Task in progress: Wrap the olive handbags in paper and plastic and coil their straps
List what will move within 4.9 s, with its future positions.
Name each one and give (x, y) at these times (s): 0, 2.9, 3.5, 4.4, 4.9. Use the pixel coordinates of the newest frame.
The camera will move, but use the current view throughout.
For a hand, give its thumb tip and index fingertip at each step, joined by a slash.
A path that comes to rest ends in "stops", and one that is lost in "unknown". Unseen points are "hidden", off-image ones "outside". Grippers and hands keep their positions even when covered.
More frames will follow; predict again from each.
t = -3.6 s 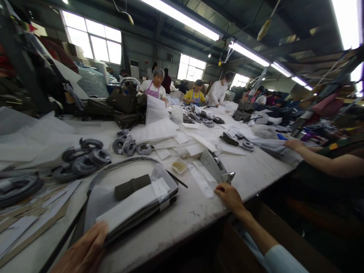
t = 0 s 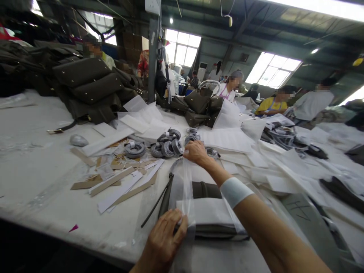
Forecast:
olive handbag wrapped in white paper: (206, 210) (208, 194) (209, 201) (208, 202) (209, 196)
translucent plastic strip: (188, 201) (188, 197) (189, 209) (187, 217) (188, 208)
left hand: (176, 229)/(188, 220) (174, 213)/(189, 201) (181, 218)/(191, 210) (178, 215)/(192, 209) (181, 215)/(188, 207)
right hand: (186, 155)/(185, 153) (174, 218)/(170, 222) (179, 239)/(177, 250) (181, 267)/outside unknown

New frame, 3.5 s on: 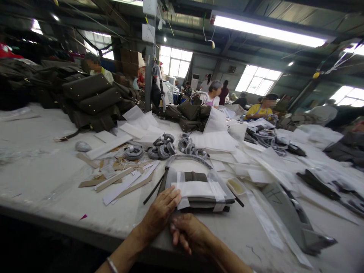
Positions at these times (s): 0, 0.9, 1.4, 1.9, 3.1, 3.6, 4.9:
translucent plastic strip: (181, 197) (178, 203) (180, 196) (178, 201) (177, 212) (177, 218) (178, 193)
left hand: (174, 204)/(182, 198) (172, 203)/(182, 196) (174, 202)/(180, 196) (174, 202)/(181, 198) (174, 211)/(181, 202) (175, 207)/(181, 208) (179, 210)/(177, 207)
right hand: (172, 219)/(171, 231) (173, 236)/(175, 256) unknown

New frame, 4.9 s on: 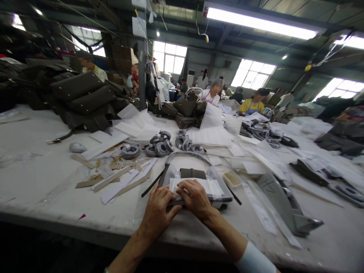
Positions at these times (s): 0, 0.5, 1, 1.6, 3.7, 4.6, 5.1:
piece of clear tape: hidden hidden hidden hidden hidden (309, 228) (195, 193)
left hand: (177, 204)/(175, 201) (174, 192)/(174, 197) (173, 187)/(172, 192) (178, 204)/(181, 195) unknown
right hand: (179, 190)/(179, 192) (179, 189)/(179, 191) (177, 190)/(178, 188) (179, 189)/(179, 188) (308, 204)/(311, 211) (306, 230)/(310, 240) (199, 194)/(199, 196)

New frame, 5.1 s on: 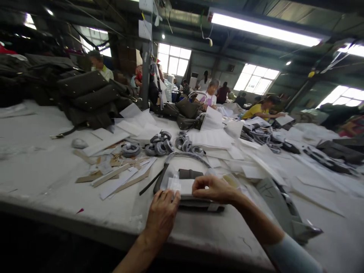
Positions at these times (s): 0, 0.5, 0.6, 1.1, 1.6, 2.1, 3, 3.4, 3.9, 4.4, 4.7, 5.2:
olive handbag wrapped in white paper: (191, 188) (189, 187) (189, 187) (188, 187) (190, 186) (192, 186) (192, 200) stops
translucent plastic strip: (175, 186) (171, 186) (170, 186) (170, 187) (174, 184) (172, 185) (176, 211) stops
piece of clear tape: (193, 193) (174, 189) (174, 189) (173, 187) (175, 180) hidden hidden hidden hidden hidden hidden hidden
coiled strap wrapped in plastic: (130, 150) (130, 150) (130, 150) (130, 150) (130, 150) (130, 150) (130, 150) (134, 146) (180, 168) (187, 174) stops
left hand: (173, 202)/(180, 192) (168, 204)/(179, 192) (169, 204)/(179, 192) (169, 204)/(179, 192) (170, 202)/(179, 192) (171, 203)/(178, 192) (137, 159)/(139, 155) (133, 155)/(136, 151) (174, 174)/(179, 169) (122, 180)/(123, 181) (125, 187)/(128, 184) (129, 177)/(133, 177)
right hand: (196, 194)/(197, 196) (178, 191)/(177, 188) (177, 191)/(176, 187) (174, 186)/(175, 184) (177, 173)/(177, 166) (178, 190)/(173, 190) (174, 192)/(171, 176) (181, 175)/(181, 166) (183, 190)/(182, 182) (185, 195)/(184, 186) (185, 194)/(184, 186) (187, 191)/(186, 182)

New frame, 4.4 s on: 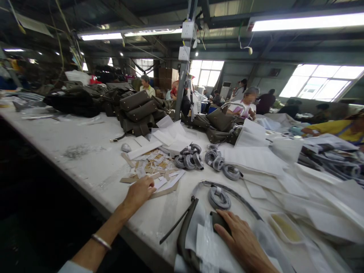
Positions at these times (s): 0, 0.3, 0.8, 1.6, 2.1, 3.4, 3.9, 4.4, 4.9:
small brown cardboard strip: hidden hidden (161, 180) (222, 187) (222, 186) hidden hidden hidden hidden
left hand: (153, 188)/(154, 188) (156, 195)/(157, 193) (160, 186)/(162, 187) (213, 189)/(216, 178) (214, 188)/(216, 184) (221, 177)/(215, 184) (220, 179)/(213, 180) (220, 181)/(220, 184) (222, 186)/(219, 188)
right hand: (217, 225)/(215, 212) (217, 224)/(215, 212) (220, 221)/(218, 208) (232, 190)/(234, 191) (228, 192)/(231, 195) (219, 185)/(214, 178) (218, 184)/(218, 186) (222, 190)/(220, 189) (222, 198)/(223, 190)

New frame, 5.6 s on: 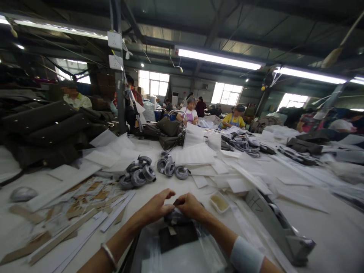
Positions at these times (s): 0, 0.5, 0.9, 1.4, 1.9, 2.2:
coiled strap wrapped in plastic: (177, 215) (174, 218) (173, 220) (165, 202) (171, 211) (170, 210)
small brown cardboard strip: (172, 227) (168, 229) (167, 204) (159, 184) (161, 197) (161, 197)
left hand: (172, 209)/(175, 198) (170, 216)/(170, 217) (173, 213)/(166, 219) (167, 187)/(158, 192) (162, 191)/(160, 197) (161, 200)/(162, 194)
right hand: (176, 210)/(174, 212) (174, 206)/(172, 203) (167, 248)/(167, 243) (165, 187)/(164, 188) (166, 193)/(164, 191) (173, 205)/(172, 195)

